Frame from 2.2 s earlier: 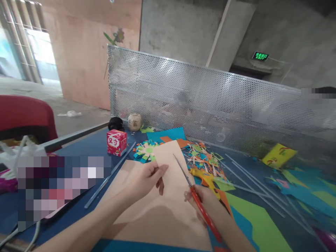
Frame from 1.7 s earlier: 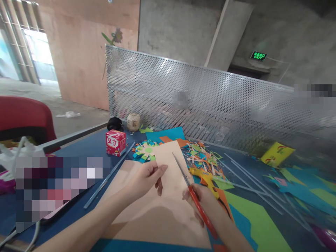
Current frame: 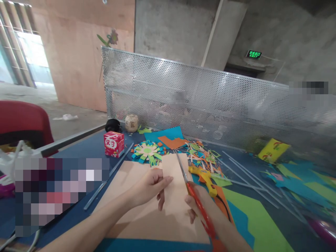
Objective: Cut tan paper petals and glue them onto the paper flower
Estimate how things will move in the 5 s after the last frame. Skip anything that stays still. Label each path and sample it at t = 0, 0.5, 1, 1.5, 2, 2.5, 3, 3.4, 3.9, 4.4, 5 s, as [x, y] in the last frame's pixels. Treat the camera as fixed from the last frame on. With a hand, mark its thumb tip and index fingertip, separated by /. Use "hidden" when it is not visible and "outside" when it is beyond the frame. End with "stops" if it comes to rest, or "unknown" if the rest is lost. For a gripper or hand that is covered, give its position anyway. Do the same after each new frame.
red and yellow scissors: [190, 190] [199, 180] [195, 184] [190, 184] [190, 184] [188, 188] [189, 188] [195, 187] [195, 182] [206, 175] [204, 176]
wide tan paper piece: [174, 175] [149, 150] [136, 179] [132, 179] stops
narrow tan paper strip: hidden hidden hidden hidden hidden hidden hidden [168, 173] [184, 172] [186, 174] [180, 169]
left hand: [174, 177]/[168, 193] [149, 150]/[145, 161] [138, 176]/[128, 180] [132, 229]/[146, 208] [142, 221]/[157, 209] outside/[170, 240] outside [176, 155]/[171, 152] [179, 158]/[177, 160] [183, 175]/[180, 177] [163, 147]/[171, 157]
right hand: [179, 194]/[184, 195] [192, 177]/[187, 189] [183, 178]/[185, 188] [180, 182]/[186, 191] [179, 185]/[186, 193] [177, 190]/[185, 195] [177, 189]/[183, 195] [181, 195]/[182, 186] [183, 182]/[188, 182] [192, 173]/[197, 176] [191, 174]/[195, 173]

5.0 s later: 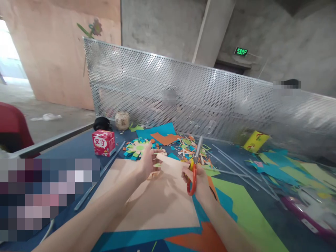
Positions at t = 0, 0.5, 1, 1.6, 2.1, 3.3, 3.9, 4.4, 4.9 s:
red and yellow scissors: [194, 168] [189, 172] [191, 172] [182, 177] stops
narrow tan paper strip: [172, 163] [171, 159] [175, 155] [152, 133] [157, 135] [159, 139] [160, 139] [159, 139] [161, 141]
left hand: [155, 143]/[163, 153] [173, 162]/[171, 167] [178, 165]/[174, 168] [156, 142]/[154, 145] [161, 145]/[158, 147] [164, 149]/[161, 151] [165, 149]/[162, 152] stops
right hand: [182, 168]/[186, 166] [177, 171]/[181, 168] [178, 171]/[182, 170] [173, 180]/[175, 182] [171, 181]/[174, 184] [171, 179]/[175, 185] stops

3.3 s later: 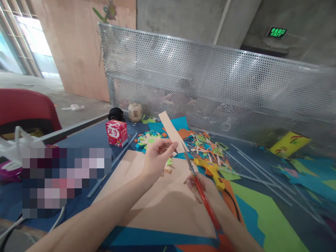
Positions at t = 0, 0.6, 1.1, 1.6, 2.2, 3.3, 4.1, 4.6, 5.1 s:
narrow tan paper strip: [173, 132] [174, 133] [173, 133] [176, 135] [176, 137] [178, 140] [180, 143] [183, 147] [181, 148]
left hand: [178, 145]/[174, 147] [179, 145]/[176, 148] [179, 145]/[176, 148] [180, 146]/[176, 150] [182, 148]/[178, 151] [180, 145]/[177, 148] [184, 149]/[180, 153] [182, 147]/[179, 149] [179, 146]/[177, 148]

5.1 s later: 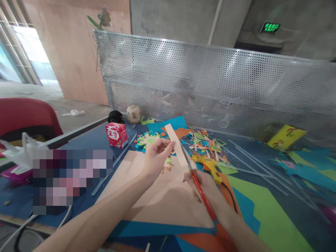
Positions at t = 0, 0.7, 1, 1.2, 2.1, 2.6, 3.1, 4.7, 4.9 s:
red and yellow scissors: [194, 175] [194, 175] [194, 175] [194, 174] [194, 175] [195, 175] [195, 175] hidden [213, 160]
narrow tan paper strip: [176, 145] [177, 146] [179, 148] [179, 148] [183, 153] [182, 152] [183, 153] hidden [197, 159]
left hand: [175, 143]/[173, 146] [176, 144]/[174, 148] [178, 146]/[175, 150] [178, 146]/[175, 150] [182, 150]/[178, 153] [181, 148]/[178, 152] [184, 149]/[178, 154] [186, 163]/[186, 163] [178, 172]/[182, 164]

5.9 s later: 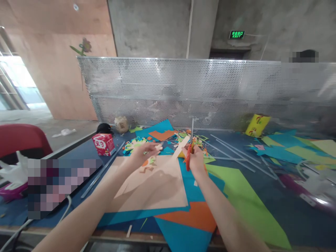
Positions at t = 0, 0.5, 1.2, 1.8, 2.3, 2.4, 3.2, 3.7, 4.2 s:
red and yellow scissors: [190, 148] [185, 149] [179, 156] [178, 161] [180, 160] [180, 161] [180, 162] [176, 169] [172, 178]
narrow tan paper strip: [181, 147] [178, 146] [162, 151] [148, 139] [155, 142] [155, 142] [155, 143] [135, 138] [138, 139]
left hand: [158, 152]/[161, 149] [181, 139]/[181, 138] [165, 152]/[161, 156] [148, 142]/[150, 145] [149, 145]/[153, 144] [149, 145]/[154, 144] [149, 145]/[154, 144] [136, 137]/[138, 137] [137, 137]/[138, 138]
right hand: [182, 147]/[186, 148] [179, 148]/[182, 150] [167, 156]/[171, 155] [168, 161]/[171, 160] [171, 160]/[175, 163] [170, 160]/[174, 163] [168, 161]/[176, 166] [170, 169]/[176, 174] [171, 176]/[170, 173]

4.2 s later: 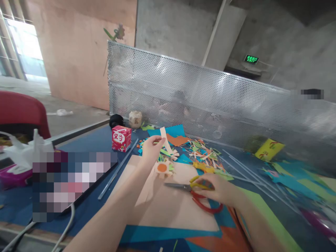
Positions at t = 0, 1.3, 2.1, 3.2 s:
narrow tan paper strip: [165, 141] [157, 140] [173, 150] [166, 146]
paper flower with orange center: [163, 168] [179, 156] [187, 164] [183, 180]
left hand: [166, 138]/[165, 140] [160, 141]/[157, 143] [188, 158]/[182, 155] [173, 150]/[174, 149]
right hand: [199, 190]/[195, 186] [188, 153]/[192, 150] [194, 160]/[200, 154] [205, 171]/[213, 174]

